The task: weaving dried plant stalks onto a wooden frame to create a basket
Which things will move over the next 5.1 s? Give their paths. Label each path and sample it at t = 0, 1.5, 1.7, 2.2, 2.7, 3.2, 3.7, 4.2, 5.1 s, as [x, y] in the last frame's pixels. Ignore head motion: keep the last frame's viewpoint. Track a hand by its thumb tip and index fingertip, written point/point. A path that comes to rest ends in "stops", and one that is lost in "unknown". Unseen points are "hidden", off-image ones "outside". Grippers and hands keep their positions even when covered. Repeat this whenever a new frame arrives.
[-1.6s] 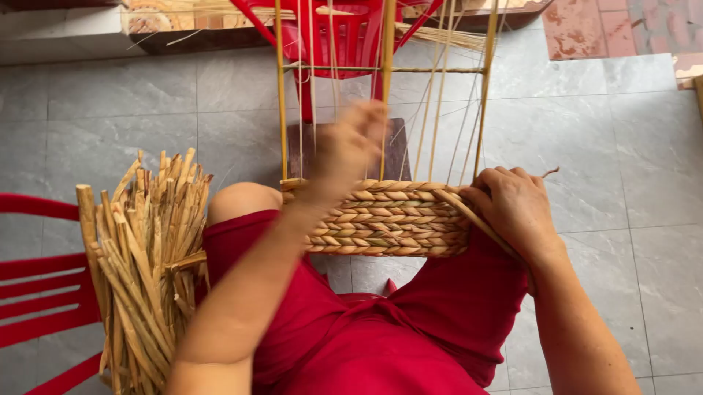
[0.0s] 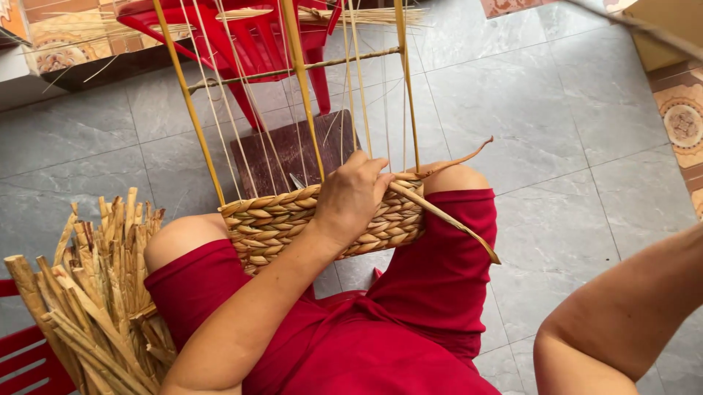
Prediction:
dried stalk with a dark tapered tip: hidden [481, 94] [481, 106] [510, 114] [468, 153] [413, 149] [423, 163] [410, 104] [394, 79]
short dried stalk with a flared tip: [445, 216] [539, 201] [502, 161] [469, 183] [468, 174] [487, 183] [506, 192] [474, 178] [429, 158]
left hand: [392, 177]/[386, 166] [405, 163]/[397, 164] [399, 168]/[395, 164] [406, 169]/[406, 170] [387, 139]/[385, 144] [402, 140]/[393, 139] [407, 155]/[410, 159] [408, 163]/[396, 161] [389, 137]/[390, 133]

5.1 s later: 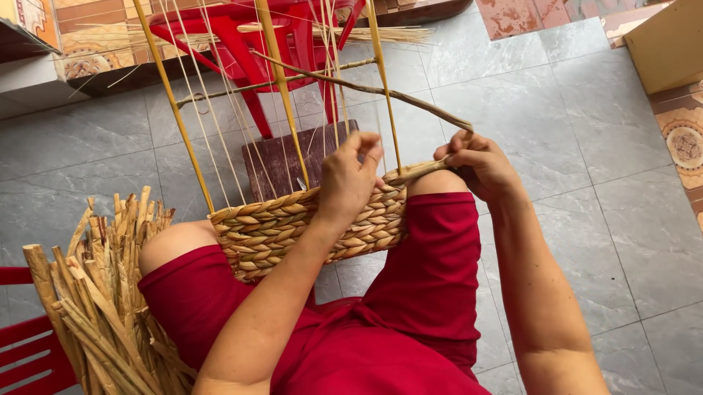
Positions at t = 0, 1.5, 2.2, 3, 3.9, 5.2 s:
wooden basket frame with woven panel: [308, 219] [311, 221] [307, 223] [314, 229] stops
dried stalk with a dark tapered tip: [390, 94] [408, 75] [448, 95] [500, 224] [329, 123] [247, 94]
short dried stalk with a flared tip: [423, 170] hidden [365, 113] [356, 242] [363, 245] [345, 70]
left hand: [383, 150]/[384, 146] [393, 169]/[393, 157] [376, 160]/[359, 143] [377, 171]/[378, 183] [345, 196]/[345, 193] [365, 140]/[373, 151]
right hand: [449, 156]/[454, 149] [404, 165]/[402, 163] [414, 180]/[401, 150] [393, 164]/[394, 162] [392, 164]/[393, 159] [382, 164]/[383, 160]

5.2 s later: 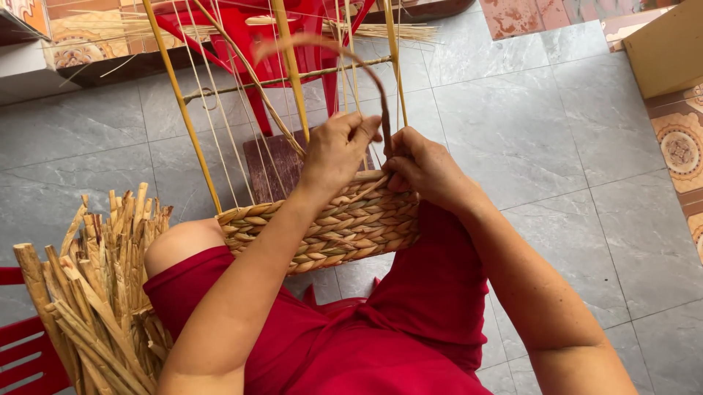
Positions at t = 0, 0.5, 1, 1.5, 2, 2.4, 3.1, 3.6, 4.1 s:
dried stalk with a dark tapered tip: [255, 81] [226, 86] [286, 233] [233, 199] [253, 145] [277, 66] [232, 183] [226, 121] [212, 108]
short dried stalk with a flared tip: [357, 60] [245, 158] [225, 180] [205, 202] [240, 190] [219, 252] [215, 282] [248, 257] [229, 168]
left hand: [375, 133]/[381, 144] [355, 184]/[343, 169] [266, 196]/[252, 193] [364, 186]/[356, 164] [364, 176]/[359, 168] [330, 106]/[355, 138] [330, 194]/[320, 185] [346, 182]/[343, 174] [361, 183]/[350, 168]
right hand: [391, 158]/[391, 153] [381, 167]/[379, 156] [383, 160]/[384, 156] [378, 164]/[372, 149] [370, 162]/[376, 157] [373, 159]/[373, 159] [364, 160]/[367, 157] [365, 159]/[368, 155] [351, 179]/[351, 168]

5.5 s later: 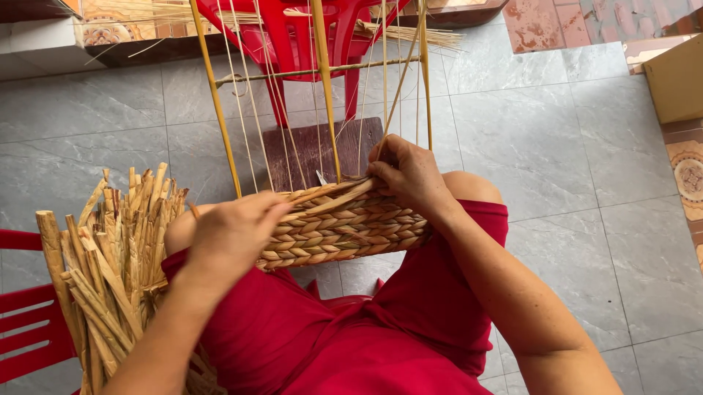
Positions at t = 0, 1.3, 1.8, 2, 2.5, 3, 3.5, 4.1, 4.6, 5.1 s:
dried stalk with a dark tapered tip: [313, 208] [234, 239] [228, 249] [230, 249] [355, 190] [257, 206] [251, 203] [201, 188] [213, 202] [292, 221]
short dried stalk with a flared tip: [308, 197] [283, 218] [285, 216] [286, 215] [264, 214] [240, 212] [243, 220] hidden hidden [303, 206]
long thin dried stalk: hidden hidden [71, 171] [83, 174] [148, 189] [218, 198] [208, 198] [248, 80] [307, 102] [193, 173]
left hand: [286, 210]/[279, 207] [189, 175]/[175, 162] outside/[2, 52] unknown
right hand: [371, 165]/[374, 162] [376, 165]/[379, 162] [373, 166]/[376, 161] [372, 165]/[375, 162] [374, 158]/[382, 153] [390, 192]/[394, 188] [372, 150]/[379, 150] [358, 165]/[363, 161] stops

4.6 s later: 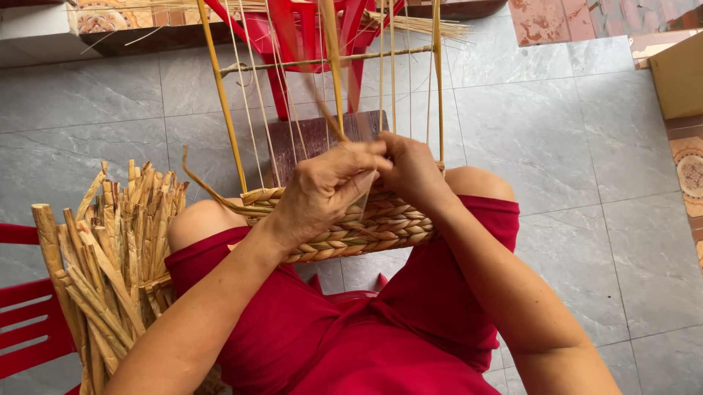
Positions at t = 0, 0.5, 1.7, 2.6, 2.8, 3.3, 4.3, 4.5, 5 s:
dried stalk with a dark tapered tip: [220, 197] [300, 218] [291, 214] hidden hidden hidden hidden hidden hidden
short dried stalk with a flared tip: hidden [311, 203] [280, 222] hidden hidden hidden hidden hidden hidden
long thin dried stalk: [319, 97] [200, 168] [224, 174] [195, 176] [207, 154] [209, 166] [249, 225] [252, 222] [254, 158]
long golden dried stalk: hidden hidden hidden [341, 160] [257, 75] [229, 96] [182, 190] [196, 200] [170, 215]
left hand: [380, 172]/[385, 162] [326, 159]/[319, 155] unknown
right hand: [365, 163]/[371, 159] [365, 159]/[368, 157] [363, 159]/[366, 156] [352, 174]/[352, 164] [354, 162]/[359, 151] [353, 146]/[362, 143] [357, 158]/[355, 147] [357, 160]/[355, 147] [364, 159]/[354, 140]

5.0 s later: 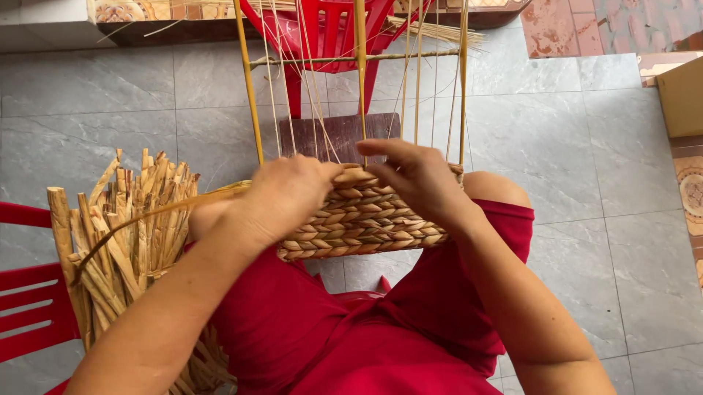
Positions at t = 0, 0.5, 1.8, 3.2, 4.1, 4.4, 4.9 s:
long thin dried stalk: [271, 152] [278, 82] [201, 192] [327, 224] hidden hidden hidden
long golden dried stalk: [187, 203] [191, 204] [184, 207] [180, 211] [179, 205] [179, 207] [205, 183]
left hand: [324, 189]/[333, 166] [346, 165]/[340, 166] [323, 180]/[327, 174] [299, 185]/[288, 174] [326, 179]/[316, 172] [318, 148]/[322, 149] [287, 184]/[279, 174]
right hand: [378, 159]/[370, 140] [359, 162]/[361, 159] [347, 171]/[340, 156] [332, 162]/[339, 157] [325, 170]/[328, 165] [330, 164]/[336, 155] [322, 177]/[318, 164]

